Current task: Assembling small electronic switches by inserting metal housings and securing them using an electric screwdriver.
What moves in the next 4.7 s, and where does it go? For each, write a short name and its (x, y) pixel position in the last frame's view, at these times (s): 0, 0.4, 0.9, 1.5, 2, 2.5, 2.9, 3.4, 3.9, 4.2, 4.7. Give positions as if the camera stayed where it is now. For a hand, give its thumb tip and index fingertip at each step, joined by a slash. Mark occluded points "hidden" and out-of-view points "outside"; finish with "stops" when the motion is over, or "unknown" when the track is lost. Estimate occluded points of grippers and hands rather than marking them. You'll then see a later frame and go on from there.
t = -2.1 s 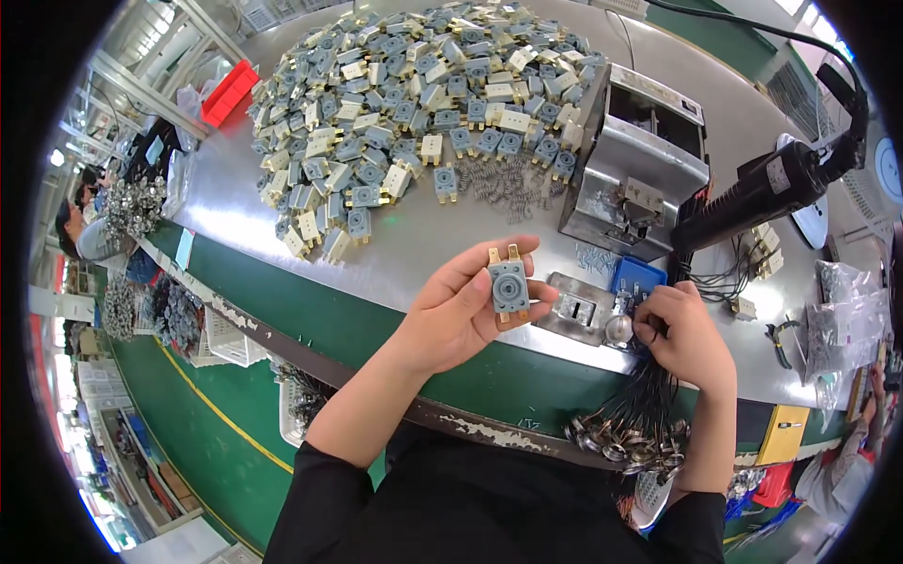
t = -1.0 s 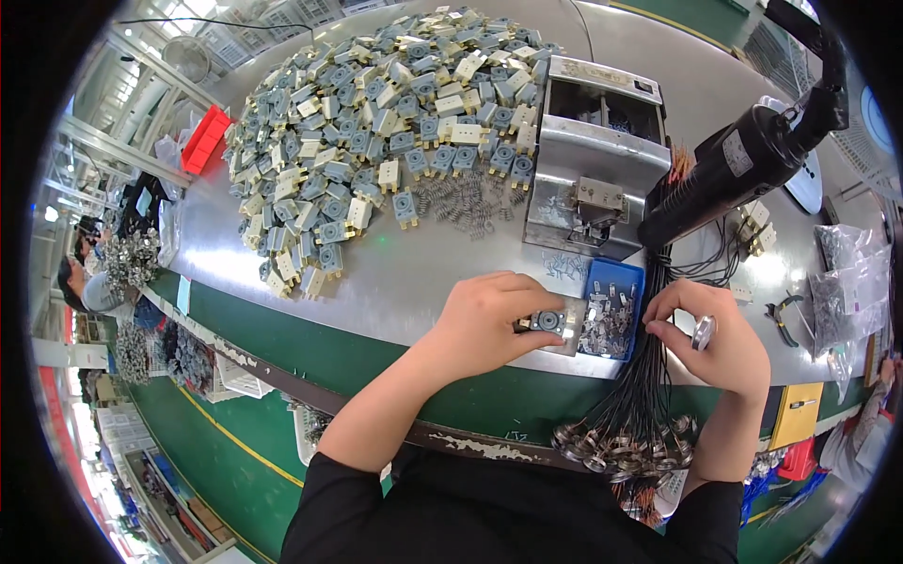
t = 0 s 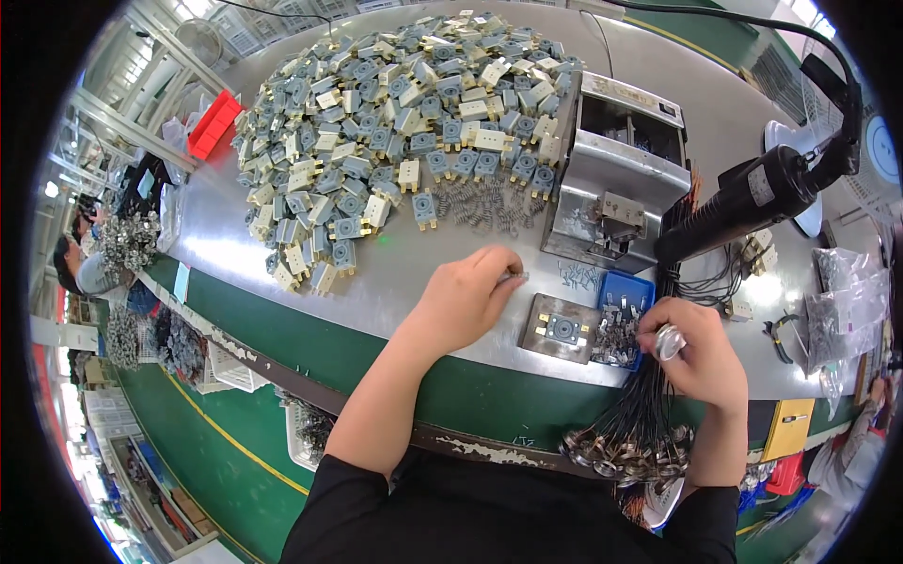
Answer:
round metal housing with black wire: (669, 343) (611, 345) (625, 307) (575, 324) (569, 330) stops
small coil spring: (516, 276) (554, 304) (560, 329) hidden hidden hidden hidden hidden hidden hidden hidden
left hand: (512, 277)/(514, 263) (538, 310)/(554, 295) (559, 341)/(565, 324) (572, 347)/(582, 305) (562, 346)/(573, 316) stops
right hand: (649, 340)/(650, 330) (640, 358)/(634, 354) (649, 336)/(643, 324) (606, 327)/(597, 317) (598, 335)/(594, 326) (606, 337)/(597, 326) (618, 337)/(597, 321) (611, 319)/(607, 312) (600, 335)/(597, 322) (590, 331)/(593, 307) (781, 262)/(805, 209)

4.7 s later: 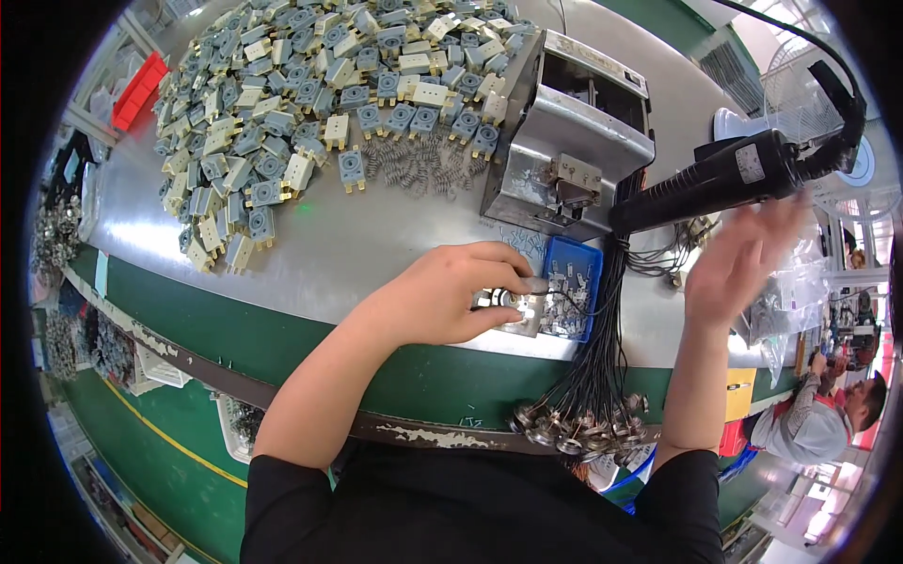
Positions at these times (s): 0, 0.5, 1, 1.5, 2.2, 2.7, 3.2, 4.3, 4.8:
black electric screwdriver: (713, 182) (721, 135) (703, 123) (702, 120) (689, 196) (670, 225) (669, 240) (733, 169) (705, 120)
right hand: (750, 238)/(771, 190) (810, 175)/(698, 66) (790, 151)/(676, 63) (786, 153)/(674, 55) (792, 249)/(622, 108) (765, 290)/(605, 141) (754, 321)/(604, 159) (835, 247)/(723, 77) (784, 144)/(678, 56)

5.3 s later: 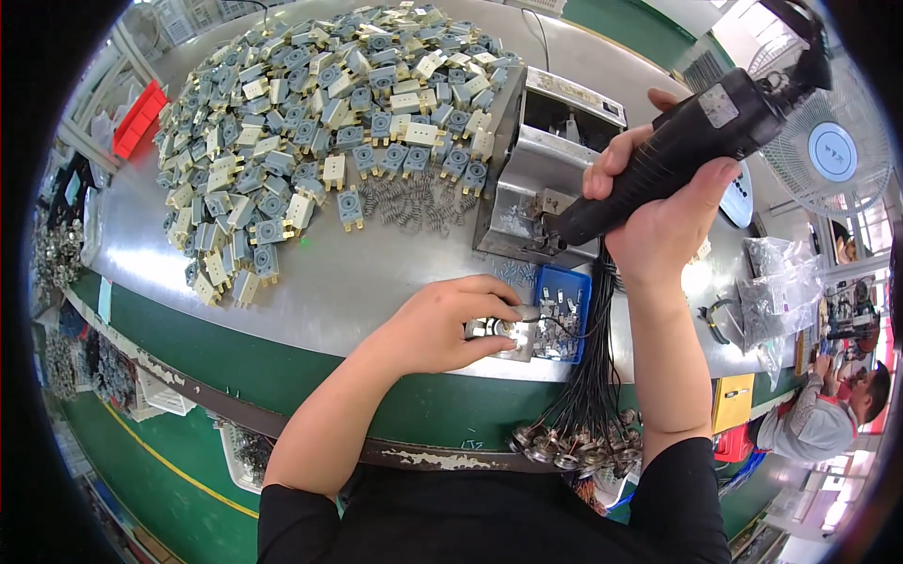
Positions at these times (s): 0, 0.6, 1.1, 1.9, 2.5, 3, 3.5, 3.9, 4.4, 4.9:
grey and cream switch block: (485, 329) (485, 327) (468, 327) (457, 332) (454, 335) (483, 346) (506, 366) (513, 386) (536, 383) (714, 203)
round metal housing with black wire: (501, 329) (500, 327) (499, 321) (498, 323) (496, 323) (507, 332) (514, 347) (520, 354) (527, 354) (703, 202)
black electric screwdriver: (674, 155) (676, 154) (679, 209) (642, 253) (634, 261) (648, 196) (620, 197) (679, 194) stops
left hand: (502, 347)/(512, 319) (503, 349)/(511, 320) (510, 344)/(516, 314) (514, 345)/(508, 319) (513, 347)/(506, 320) (508, 346)/(512, 323) (511, 358)/(515, 338) (517, 368)/(511, 351) (528, 368)/(518, 343) (523, 437)/(532, 407)
right hand: (748, 170)/(645, 91) (746, 170)/(647, 97) (778, 247)/(595, 122) (697, 350)/(537, 211) (677, 363)/(527, 226) (711, 231)/(610, 131) (587, 295)/(596, 236) (535, 375)/(529, 341) (543, 366)/(540, 335) (694, 198)/(699, 198)

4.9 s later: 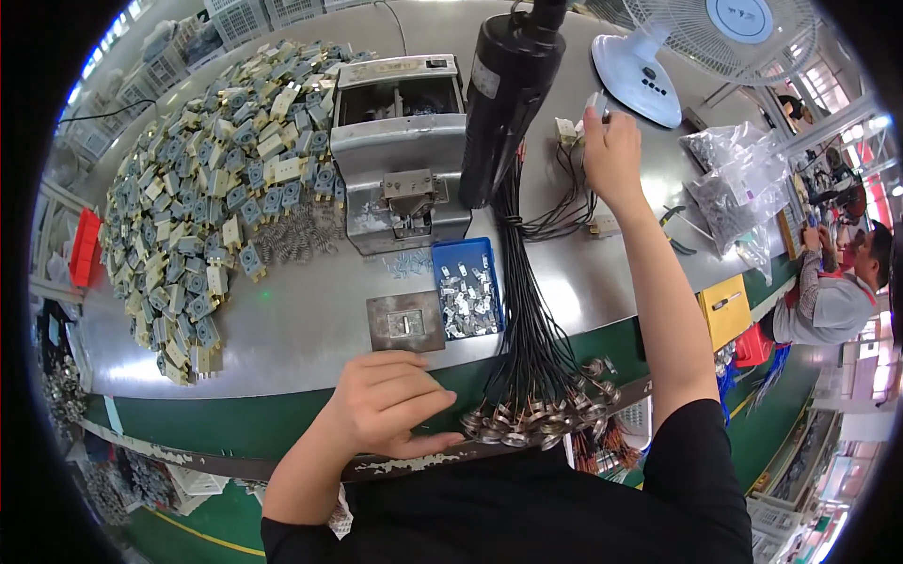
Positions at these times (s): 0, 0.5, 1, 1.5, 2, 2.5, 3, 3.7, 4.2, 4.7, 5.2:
grey and cream switch block: (597, 110) (559, 134) (559, 134) (559, 134) hidden hidden hidden hidden hidden hidden hidden
round metal housing with black wire: hidden hidden hidden (673, 210) (408, 359) (382, 372) (389, 374) (406, 350) (409, 355) (423, 372) (401, 351)
left hand: (459, 427)/(451, 396) (450, 413)/(438, 390) (460, 407)/(449, 391) (454, 403)/(442, 384) (414, 382)/(419, 342) (396, 384)/(386, 372) (407, 381)/(380, 380) (404, 359)/(423, 326) (410, 366)/(427, 326) (428, 388)/(431, 368) (402, 359)/(411, 345)
right hand: (589, 114)/(599, 113) (543, 253)/(550, 254) (532, 255)/(534, 263) (649, 235)/(577, 243) (436, 367)/(437, 348) (442, 369)/(440, 355) (465, 359)/(458, 350) (434, 357)/(427, 349) (436, 360)/(429, 351) (416, 369)/(457, 351) (431, 323)/(404, 314)

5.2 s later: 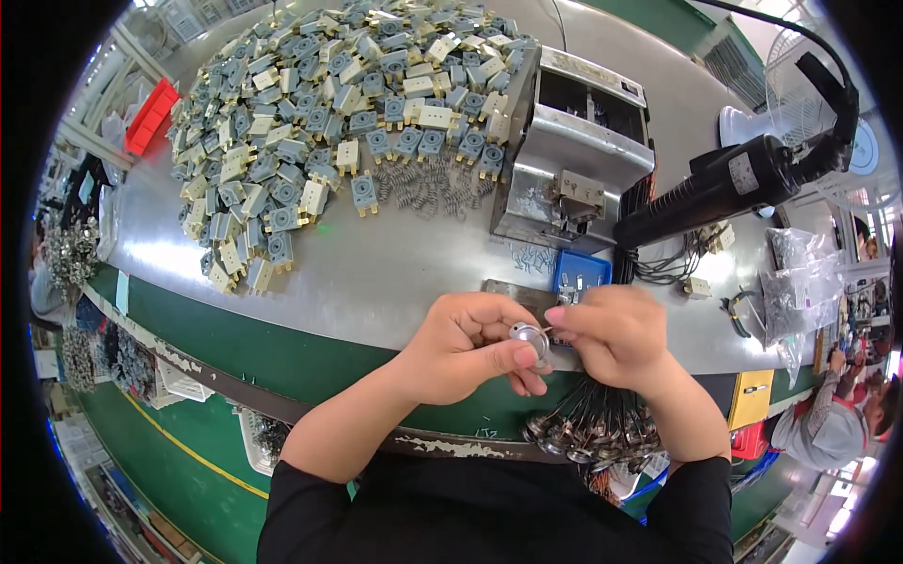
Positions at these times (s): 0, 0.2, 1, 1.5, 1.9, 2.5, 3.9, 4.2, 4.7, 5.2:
grey and cream switch block: (364, 193) (364, 193) (364, 193) (366, 224) (367, 245) (403, 303) (520, 316) (520, 316) (520, 316) (510, 315)
round metal housing with black wire: (528, 344) (519, 324) (516, 302) (575, 301) (526, 294) (607, 269) (715, 280) (671, 310) (619, 246) (570, 279)
small coil spring: hidden hidden hidden hidden hidden hidden hidden (498, 243) (490, 267) (506, 312)
left hand: (529, 353)/(537, 341) (521, 322)/(530, 315) (531, 310)/(523, 293) (407, 229)/(389, 189) (384, 248)/(362, 218) (405, 312)/(396, 272) (509, 311)/(522, 286) (490, 255)/(492, 243) (487, 276)/(501, 261) (519, 327)/(526, 307)
right hand: (561, 326)/(550, 311) (564, 328)/(536, 303) (563, 326)/(531, 287) (575, 339)/(576, 297) (578, 328)/(581, 310) (595, 301)/(600, 292) (622, 285)/(616, 282) (615, 304)/(607, 302) (638, 306)/(615, 287) (599, 315)/(585, 297)

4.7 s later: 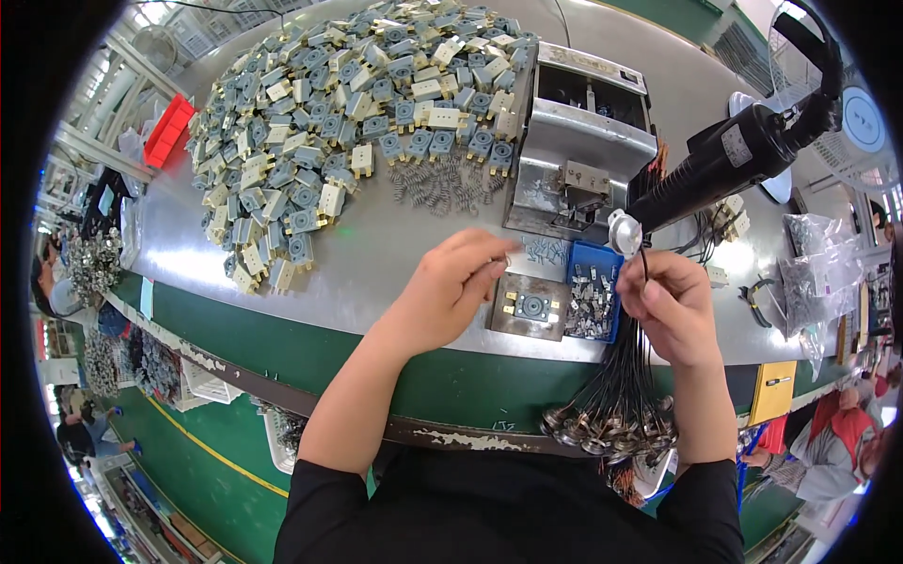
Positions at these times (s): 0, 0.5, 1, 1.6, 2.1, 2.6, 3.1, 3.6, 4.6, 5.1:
round metal housing with black wire: (625, 233) (580, 269) (543, 285) (536, 306) (537, 308) (537, 305) (536, 305) (538, 306) (534, 307) (531, 307)
small coil spring: (501, 259) (519, 304) hidden hidden hidden hidden hidden hidden hidden hidden
left hand: (499, 269)/(511, 254) (532, 318)/(538, 299) (529, 326)/(529, 294) (535, 325)/(539, 293) (535, 328)/(541, 296) (534, 327)/(543, 296) (537, 326)/(545, 296) (540, 325)/(539, 298) (536, 328)/(547, 295) (533, 326)/(544, 299)
right hand: (646, 291)/(624, 274) (610, 304)/(596, 287) (583, 310)/(572, 296) (579, 315)/(567, 300) (578, 323)/(564, 308) (580, 307)/(565, 297) (586, 287)/(572, 274) (567, 308)/(566, 299) (560, 301)/(555, 268) (749, 190)/(697, 110)

